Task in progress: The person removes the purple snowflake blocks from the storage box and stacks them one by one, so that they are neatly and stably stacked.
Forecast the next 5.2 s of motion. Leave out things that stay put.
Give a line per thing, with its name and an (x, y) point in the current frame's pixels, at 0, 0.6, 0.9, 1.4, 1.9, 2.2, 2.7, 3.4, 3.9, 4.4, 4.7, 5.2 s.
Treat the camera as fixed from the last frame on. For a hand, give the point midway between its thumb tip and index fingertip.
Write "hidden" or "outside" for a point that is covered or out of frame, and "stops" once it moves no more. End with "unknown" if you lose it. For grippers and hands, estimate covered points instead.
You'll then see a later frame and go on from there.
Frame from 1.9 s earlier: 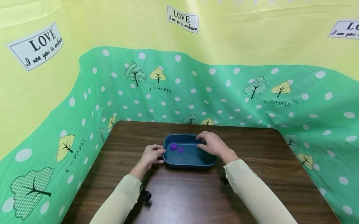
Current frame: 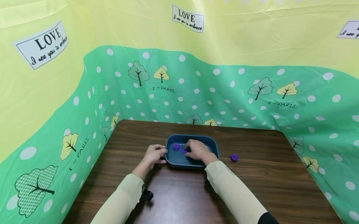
purple snowflake block: (184, 151) (184, 152) (184, 152) (186, 152) (192, 149) (194, 149) (201, 148) (212, 148) (223, 149) (232, 152) (235, 154) (235, 157)
right hand: (190, 153) (190, 154) (189, 153) (191, 152) (195, 150) (198, 151) (204, 150) (216, 151) (227, 151) (238, 154) (241, 156) (242, 159)

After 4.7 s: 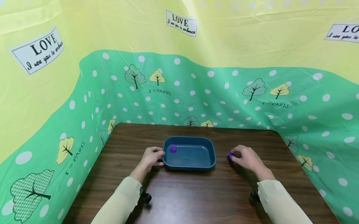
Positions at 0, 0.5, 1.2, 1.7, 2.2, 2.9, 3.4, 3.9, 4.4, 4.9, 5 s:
right hand: (237, 156) (238, 159) (237, 159) (238, 158) (237, 150) (217, 144) (203, 144) (189, 147) (184, 150) (179, 151) (178, 151)

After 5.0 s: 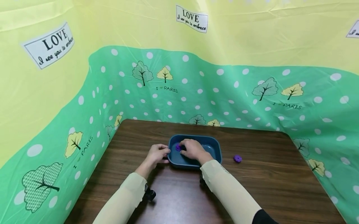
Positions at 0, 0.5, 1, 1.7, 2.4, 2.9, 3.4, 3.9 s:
purple snowflake block: (179, 146) (179, 147) (179, 148) (180, 149) (188, 146) (197, 146) (206, 145) (214, 147)
right hand: (184, 150) (184, 150) (185, 151) (185, 151) (191, 148) (201, 148) (210, 148) (219, 149)

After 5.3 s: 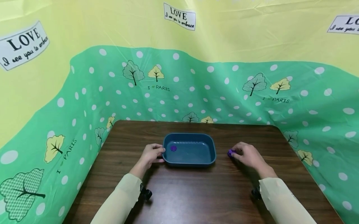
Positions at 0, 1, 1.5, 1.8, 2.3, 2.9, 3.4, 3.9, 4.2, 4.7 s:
right hand: (239, 153) (237, 154) (239, 152) (239, 148) (227, 143) (207, 141) (191, 143) (180, 147) (177, 148) (176, 149)

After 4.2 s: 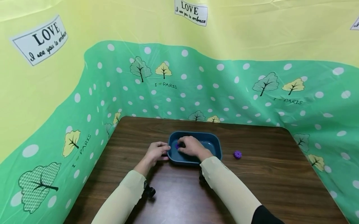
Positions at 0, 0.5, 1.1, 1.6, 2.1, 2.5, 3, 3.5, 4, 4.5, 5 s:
purple snowflake block: (178, 147) (178, 148) (178, 147) (179, 147) (180, 147) (182, 146) (188, 144) (197, 143) (207, 144) (218, 145) (228, 147)
right hand: (183, 147) (182, 148) (182, 148) (182, 149) (182, 148) (184, 149) (190, 145) (201, 145) (211, 144) (224, 146) (233, 148)

